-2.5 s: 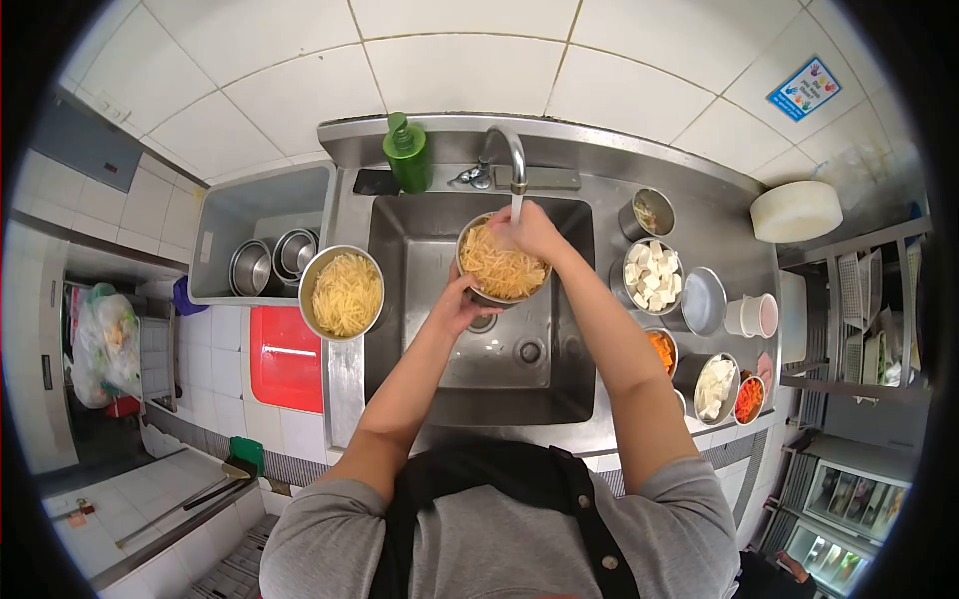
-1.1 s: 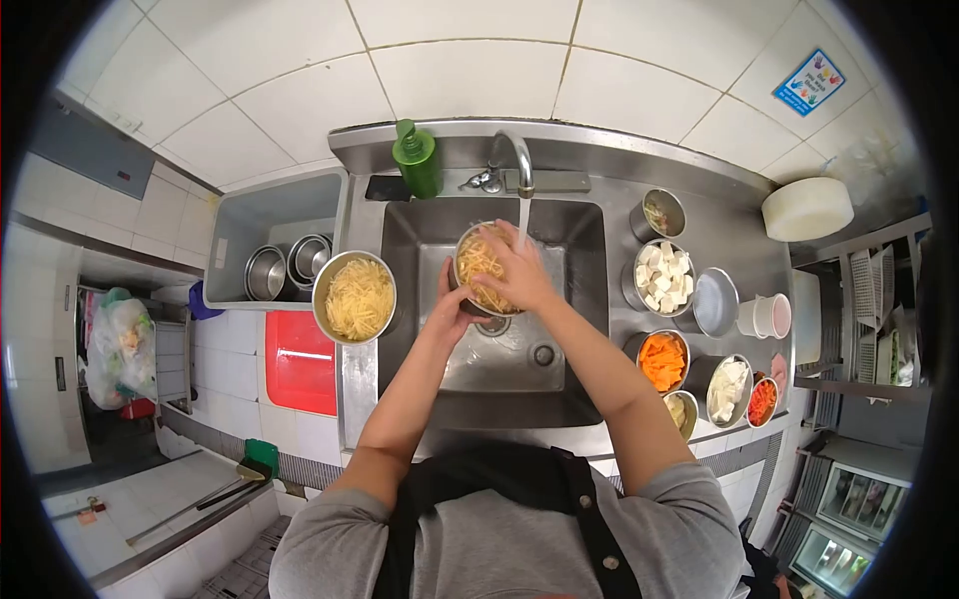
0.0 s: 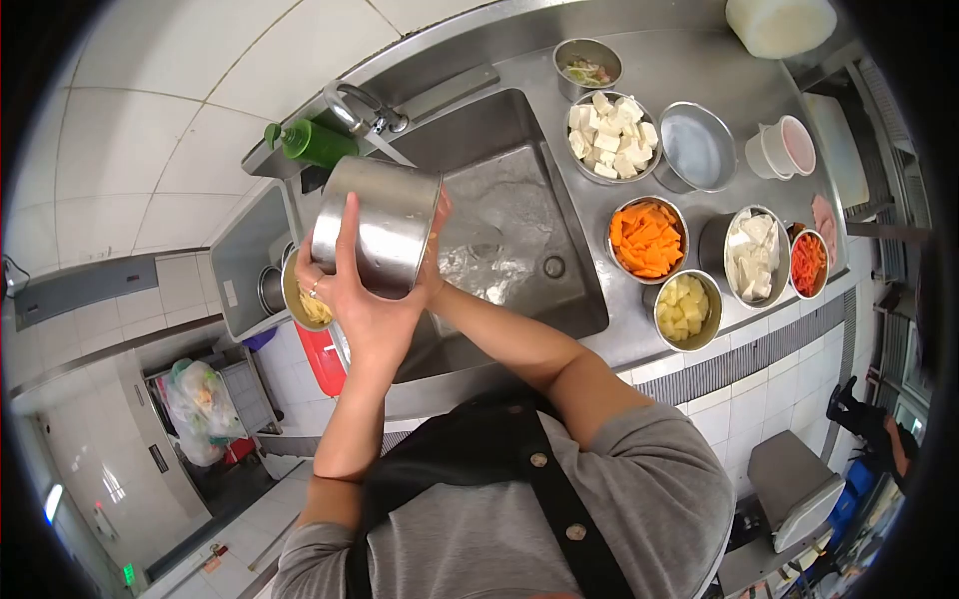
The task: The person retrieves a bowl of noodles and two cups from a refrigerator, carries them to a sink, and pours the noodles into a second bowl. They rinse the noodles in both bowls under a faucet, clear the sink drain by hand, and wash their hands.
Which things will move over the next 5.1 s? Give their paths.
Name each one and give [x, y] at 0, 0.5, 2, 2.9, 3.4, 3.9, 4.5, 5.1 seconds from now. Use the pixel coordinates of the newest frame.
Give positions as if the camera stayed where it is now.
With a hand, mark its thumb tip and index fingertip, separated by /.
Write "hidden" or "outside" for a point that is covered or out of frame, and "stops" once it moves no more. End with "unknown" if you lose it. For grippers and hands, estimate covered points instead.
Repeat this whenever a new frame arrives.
steel bowl of orange-tinted noodles: [376, 225] [359, 229] [437, 189] [429, 217] [432, 190] [454, 196] [437, 174] [424, 156]
steel bowl of yellow noodles: [304, 297] [304, 297] [304, 297] [304, 297] [304, 297] [307, 297] [319, 283] [373, 259]
left hand: [414, 271]/[353, 200] [399, 274]/[335, 205] [413, 213]/[423, 198] [404, 252]/[411, 226] [371, 306]/[396, 296] [315, 329]/[319, 326] [324, 317]/[327, 309] [355, 287]/[355, 283]
right hand: [371, 245]/[405, 189] [344, 254]/[377, 193] [411, 173]/[414, 170] [461, 217]/[471, 219] [462, 204]/[463, 198] [484, 225]/[487, 224] [468, 200]/[470, 200] [455, 172]/[473, 162]

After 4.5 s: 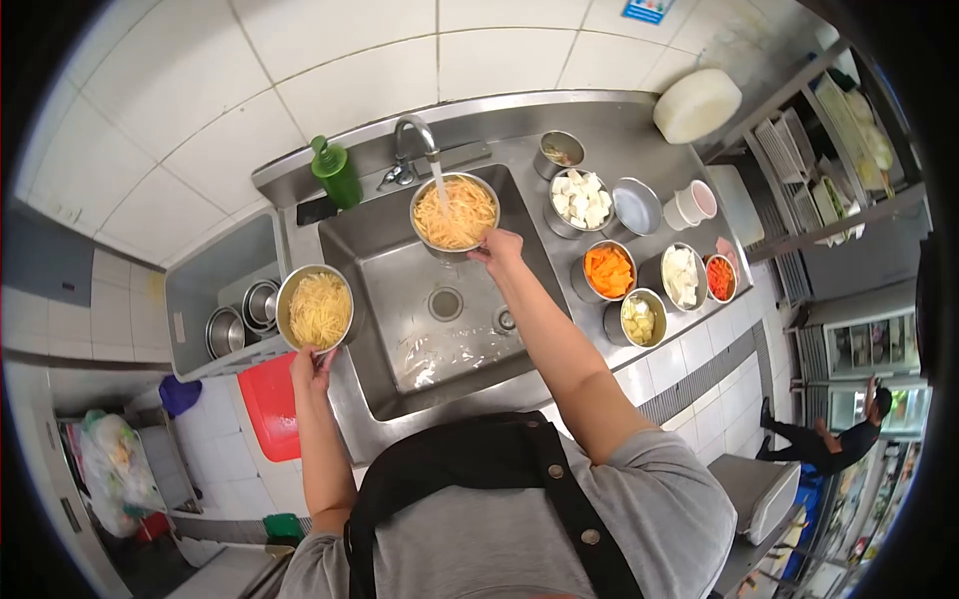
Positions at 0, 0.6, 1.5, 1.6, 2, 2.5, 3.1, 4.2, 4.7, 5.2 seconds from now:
steel bowl of orange-tinted noodles: [454, 214] [441, 200] [572, 241] [639, 247] [763, 244] [720, 246] stops
steel bowl of yellow noodles: [316, 308] [379, 287] [444, 243] [444, 240] [436, 232] [404, 235] [442, 240] [403, 264] [358, 292] [339, 285]
left hand: [315, 346]/[316, 340] [359, 313]/[358, 309] [424, 263]/[424, 256] [421, 260]/[422, 253] [420, 260]/[422, 256] [397, 267]/[396, 261] [428, 269]/[424, 263] [388, 293]/[385, 288] [348, 329]/[345, 326] [319, 323]/[318, 338]
right hand: [480, 236]/[483, 235] [473, 212]/[481, 209] [622, 264]/[622, 264] [681, 279]/[677, 279] [774, 271]/[775, 269] [728, 268]/[726, 266] [456, 257]/[437, 223] [401, 282]/[388, 240] [335, 306]/[344, 260] [308, 296]/[320, 252]

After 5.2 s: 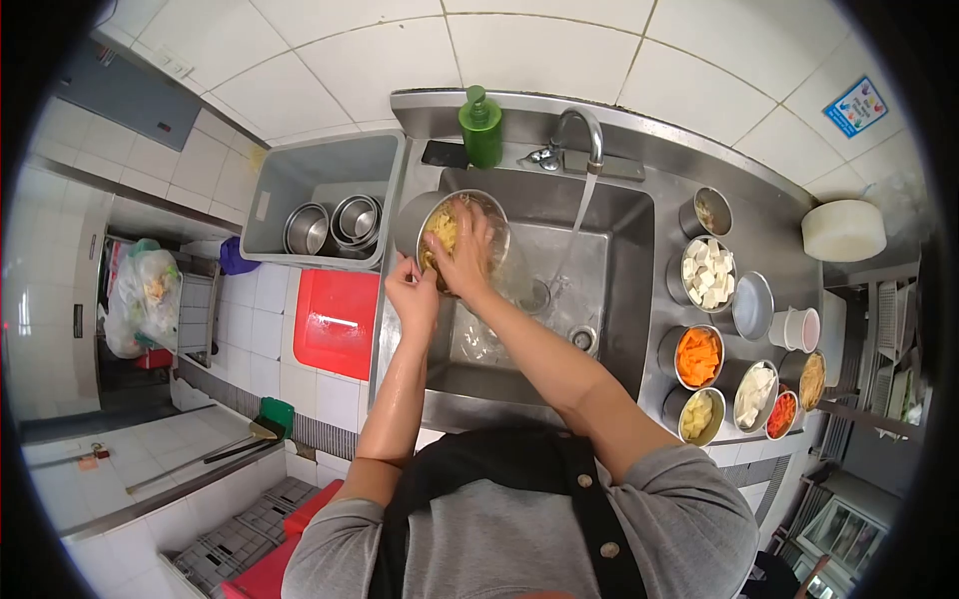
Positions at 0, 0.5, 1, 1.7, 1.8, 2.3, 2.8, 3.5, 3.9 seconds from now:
steel bowl of yellow noodles: [462, 240] [450, 212] [455, 198] [483, 186] [489, 184] [544, 228] [591, 215] [592, 215] [577, 218]
left hand: [426, 269]/[419, 283] [439, 262]/[431, 275] [453, 264]/[446, 283] [487, 258]/[483, 275] [492, 256]/[490, 271] [527, 252]/[533, 249] [558, 231]/[560, 224] [562, 233]/[563, 223] [547, 237]/[547, 227]
right hand: [428, 238]/[459, 200] [439, 223]/[475, 186] [446, 218]/[472, 180] [446, 216]/[464, 171] [451, 216]/[474, 168] [547, 189]/[551, 192] [577, 224]/[566, 210] [591, 216]/[588, 192] [577, 217]/[576, 212]

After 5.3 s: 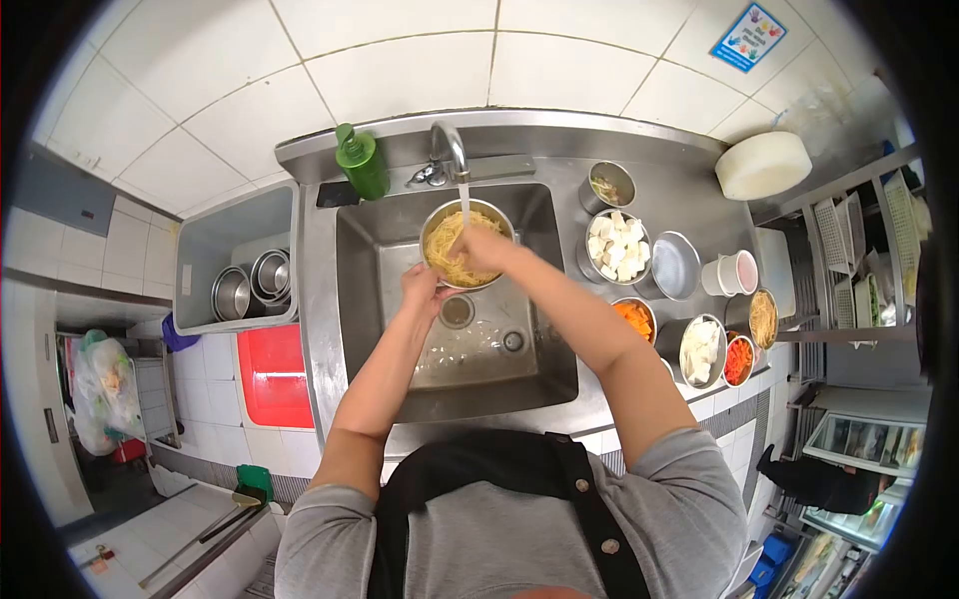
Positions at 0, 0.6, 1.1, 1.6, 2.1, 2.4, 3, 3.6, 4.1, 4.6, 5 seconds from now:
steel bowl of orange-tinted noodles: [758, 319] [758, 319] [758, 319] [758, 319] [758, 319] [758, 319] [750, 307] [805, 331] [720, 348] [625, 344] [620, 340]
steel bowl of yellow noodles: [466, 244] [461, 262] [473, 248] [417, 275] [383, 323] [470, 348] [575, 383] [598, 353] [597, 339] stops
left hand: [445, 271]/[443, 261] [434, 287]/[432, 279] [451, 277]/[447, 267] [398, 308]/[396, 295] [366, 362]/[367, 345] [451, 383]/[455, 365] [562, 409]/[565, 396] [588, 376]/[589, 367] [569, 371]/[572, 369] [435, 373]/[439, 372] [432, 294]/[442, 294]
right hand: [467, 262]/[458, 259] [463, 268]/[460, 264] [488, 260]/[468, 252] [525, 266]/[521, 258] [639, 321]/[642, 298] [759, 360]/[767, 367] [756, 329]/[752, 328] [810, 362]/[808, 356] [743, 378]/[742, 378] [654, 370]/[652, 372] [664, 366]/[660, 370]

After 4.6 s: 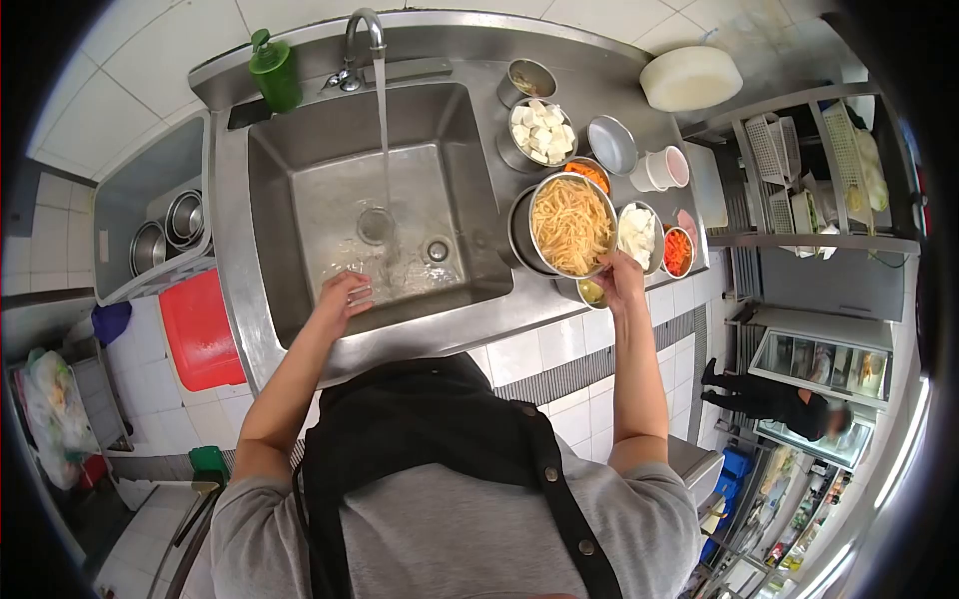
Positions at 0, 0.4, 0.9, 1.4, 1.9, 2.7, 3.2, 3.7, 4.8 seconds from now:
left hand: [361, 281]/[365, 280] [350, 192]/[362, 193] [397, 79]/[410, 80] [289, 233]/[292, 218] [307, 158]/[302, 139] [256, 201]/[243, 184] [238, 228]/[222, 203] unknown
right hand: [604, 253]/[603, 255] [615, 248]/[610, 254] [428, 180]/[427, 168] [377, 53]/[350, 52] [370, 116]/[364, 120] [438, 270]/[443, 266] [379, 270]/[396, 274] [367, 235]/[368, 230] [366, 238]/[367, 236]

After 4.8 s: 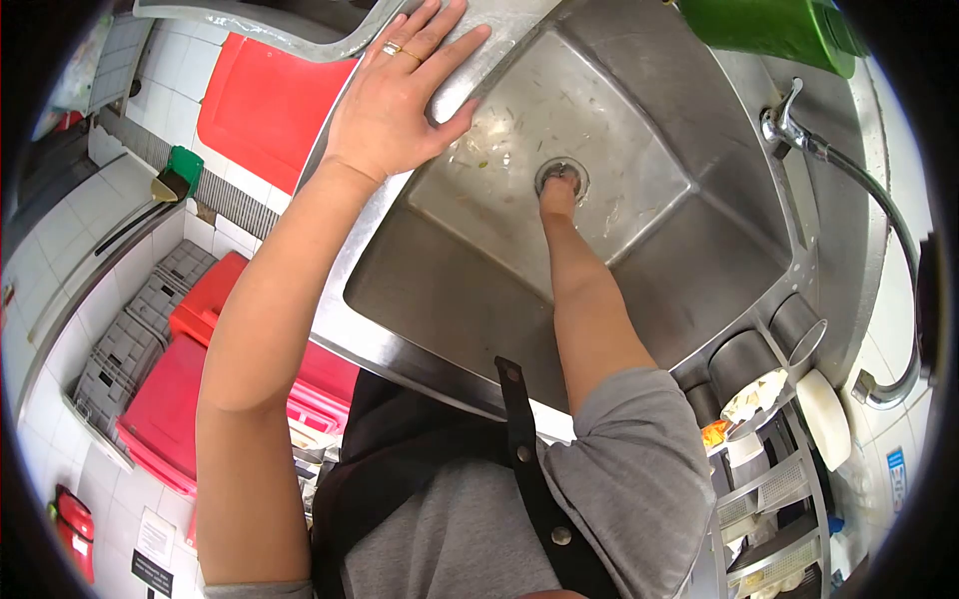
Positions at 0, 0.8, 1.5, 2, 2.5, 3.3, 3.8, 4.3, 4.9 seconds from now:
right hand: [551, 183]/[552, 181] [557, 174]/[555, 175] [767, 286]/[766, 289] [758, 248]/[749, 247] [618, 188]/[612, 192] [499, 198]/[503, 187] [804, 330]/[801, 323] [738, 206]/[744, 205] [554, 181]/[559, 182]

